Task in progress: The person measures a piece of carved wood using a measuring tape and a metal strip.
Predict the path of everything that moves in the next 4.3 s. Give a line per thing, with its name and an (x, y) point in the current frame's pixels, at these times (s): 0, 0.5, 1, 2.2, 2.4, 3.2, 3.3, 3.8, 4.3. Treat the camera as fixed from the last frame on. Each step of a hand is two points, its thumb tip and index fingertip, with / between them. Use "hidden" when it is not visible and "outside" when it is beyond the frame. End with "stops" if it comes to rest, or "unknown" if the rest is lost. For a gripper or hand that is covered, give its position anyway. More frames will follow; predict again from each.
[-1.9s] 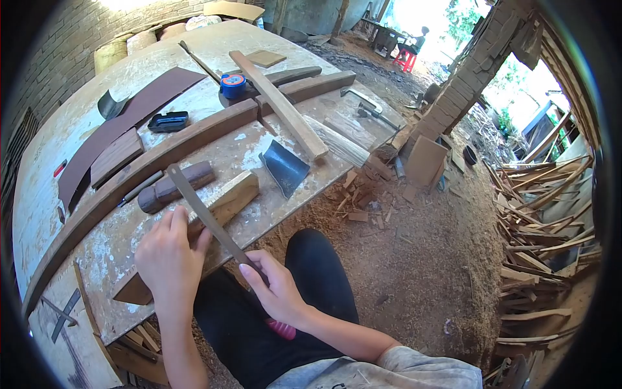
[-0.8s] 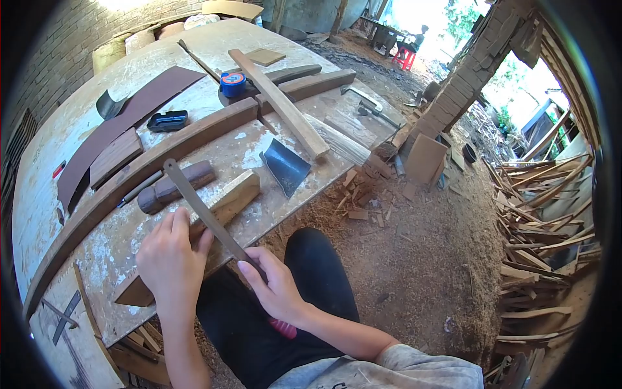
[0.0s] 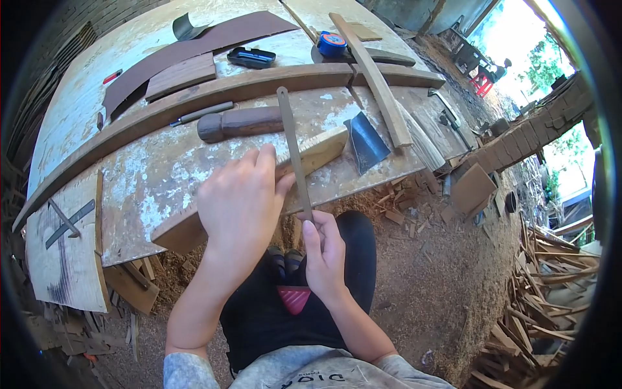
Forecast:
long dark metal strip: (297, 167) (300, 158) (300, 163) (301, 165) (306, 137) (303, 164) (304, 152) (303, 170) (317, 152)
left hand: (283, 181)/(264, 166) (286, 186)/(269, 169) (283, 184)/(266, 166) (284, 187)/(270, 167) (288, 182)/(271, 174) stops
right hand: (306, 223)/(303, 217) (309, 217)/(305, 209) (307, 223)/(305, 215) (290, 230)/(286, 229) (293, 212)/(287, 212) (292, 227)/(284, 228) (294, 218)/(286, 220) (290, 232)/(284, 233) (305, 223)/(290, 225)

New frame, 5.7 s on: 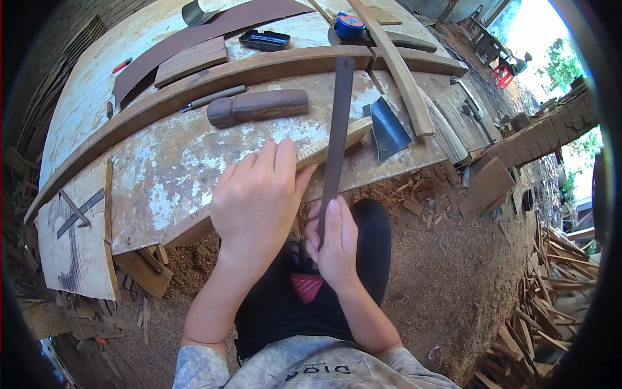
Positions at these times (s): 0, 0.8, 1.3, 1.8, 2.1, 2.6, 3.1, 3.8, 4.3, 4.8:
notched wooden board: (272, 175) (271, 177) (285, 170) (291, 172) (288, 174) (261, 182) (255, 183) stops
long dark metal strip: (337, 148) (336, 139) (313, 138) (304, 141) (302, 142) (310, 140) (298, 154) (298, 144) (299, 148) (305, 155)
left hand: (306, 170)/(281, 165) (308, 170)/(284, 167) (309, 172)/(284, 155) (298, 180)/(279, 148) (271, 199)/(248, 167) (267, 194)/(240, 177) (266, 193)/(247, 168) stops
right hand: (335, 200)/(312, 214) (336, 205)/(309, 205) (321, 212)/(306, 209) (324, 215)/(314, 208) (320, 214)/(309, 207) (303, 208)/(303, 213) (292, 221)/(292, 227) (296, 214)/(292, 222) (295, 218)/(294, 225) (300, 222)/(298, 229)

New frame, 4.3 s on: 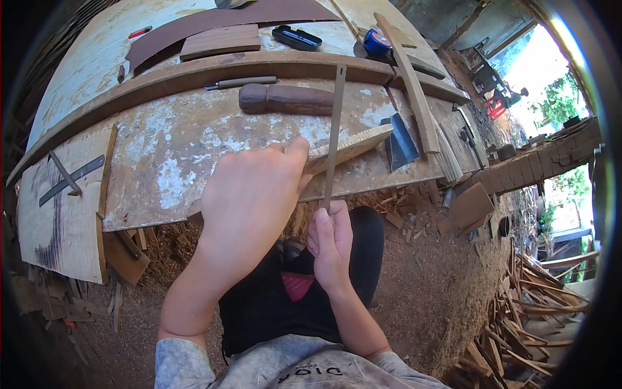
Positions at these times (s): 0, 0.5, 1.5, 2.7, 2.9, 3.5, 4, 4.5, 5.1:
notched wooden board: (294, 167) (295, 169) (310, 165) (308, 164) (302, 167) (299, 168) (298, 167) (304, 166) (316, 163)
long dark metal strip: (333, 146) (337, 153) (331, 117) (324, 147) (332, 142) (335, 135) (334, 136) (330, 138) (318, 154)
left hand: (303, 181)/(289, 154) (304, 182)/(290, 156) (305, 184)/(290, 155) (314, 172)/(306, 148) (311, 170)/(301, 153) (303, 171)/(303, 151) (308, 170)/(301, 148) (309, 168)/(301, 153) (306, 174)/(300, 149)
right hand: (320, 211)/(317, 218) (325, 215)/(320, 222) (327, 184)/(319, 186) (322, 212)/(315, 216) (323, 208)/(318, 212) (324, 200)/(318, 205) (320, 202)/(317, 207) (322, 203)/(317, 207) (324, 210)/(317, 210)

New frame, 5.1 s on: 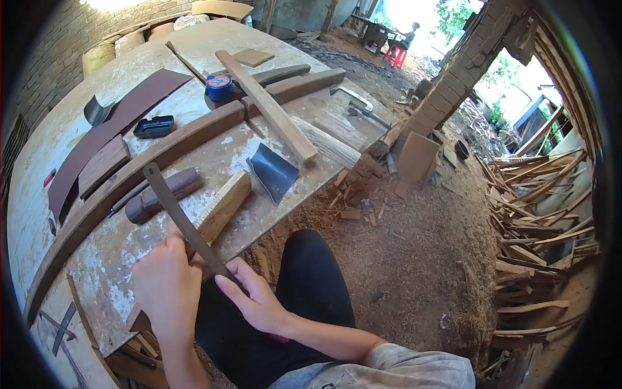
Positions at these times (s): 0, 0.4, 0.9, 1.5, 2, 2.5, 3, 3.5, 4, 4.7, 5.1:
notched wooden board: (192, 245) (192, 245) (191, 245) (186, 245) (180, 254) stops
long dark metal strip: (192, 235) (205, 214) (201, 216) (224, 199) (212, 203) (205, 205) (197, 200) (196, 202) (203, 205) (196, 201) (196, 203)
left hand: (190, 257)/(174, 242) (199, 250)/(175, 244) (200, 250)/(175, 248) (204, 248)/(176, 247) (199, 250)/(176, 247) stops
right hand: (219, 278)/(220, 278) (228, 266)/(228, 269) (225, 270)/(222, 266) (243, 251)/(235, 252) (235, 254)/(236, 216) (231, 257)/(226, 223) (223, 250)/(218, 215) stops

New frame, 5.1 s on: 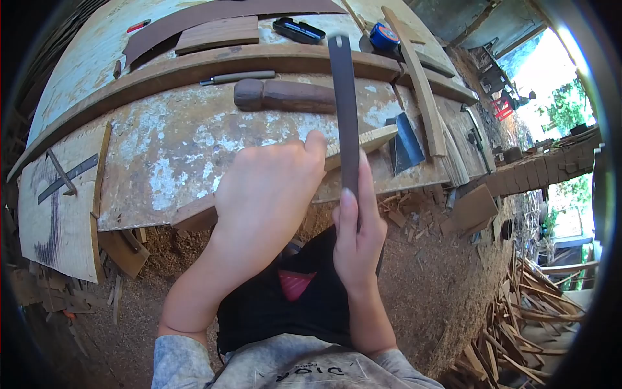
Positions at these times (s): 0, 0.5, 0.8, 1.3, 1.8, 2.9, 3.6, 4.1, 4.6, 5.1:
notched wooden board: (290, 171) (317, 164) (313, 171) (299, 172) (295, 173) (302, 172) (301, 168) (298, 164) (298, 170) (299, 176)
long dark metal strip: (348, 128) (316, 140) (307, 126) (346, 133) (371, 143) (355, 149) (341, 142) (346, 143) (347, 124) (352, 113)
left hand: (312, 176)/(295, 161) (321, 177)/(303, 154) (322, 181)/(305, 157) (322, 180)/(301, 162) (318, 178)/(297, 166) (326, 180)/(303, 161) (323, 178)/(302, 158) (338, 170)/(316, 139) (340, 173)/(321, 148) (337, 174)/(321, 154)
right hand: (347, 195)/(365, 156) (348, 210)/(367, 168) (350, 207)/(375, 162) (361, 201)/(372, 160) (373, 201)/(362, 192) (370, 208)/(357, 201) (361, 207)/(349, 197) (366, 209)/(358, 198) (364, 192)/(354, 181) (364, 181)/(353, 175)

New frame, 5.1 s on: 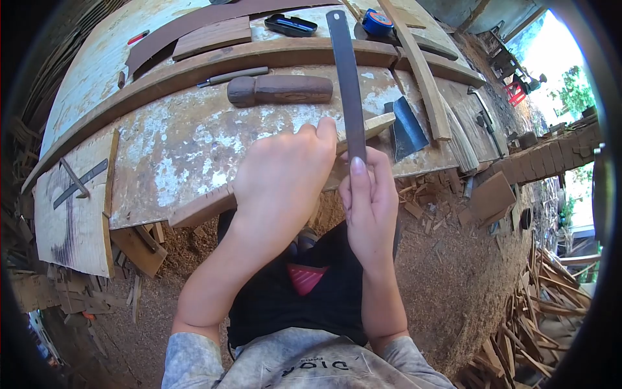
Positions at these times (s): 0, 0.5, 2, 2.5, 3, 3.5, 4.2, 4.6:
notched wooden board: (290, 165) (293, 157) (299, 168) (286, 167) (287, 177) (310, 5) (214, 51) (112, 76)
long dark metal strip: (352, 102) (381, 142) (394, 83) (364, 72) stops
blue tape measure: (377, 24) (377, 24) (377, 24) (376, 22) (380, 23) (524, 1) (391, 21) (335, 224)
left hand: (329, 162)/(310, 141) (332, 157)/(307, 139) (337, 166)/(317, 152) (314, 156)/(308, 145) (310, 161)/(310, 150) (322, 49)/(286, 7) (219, 69)/(202, 29) (72, 63)/(102, 33)
right hand: (356, 167)/(345, 161) (377, 196)/(377, 177) (428, 122)/(463, 86) (370, 21)/(392, 6) (366, 31)/(382, 9) unknown

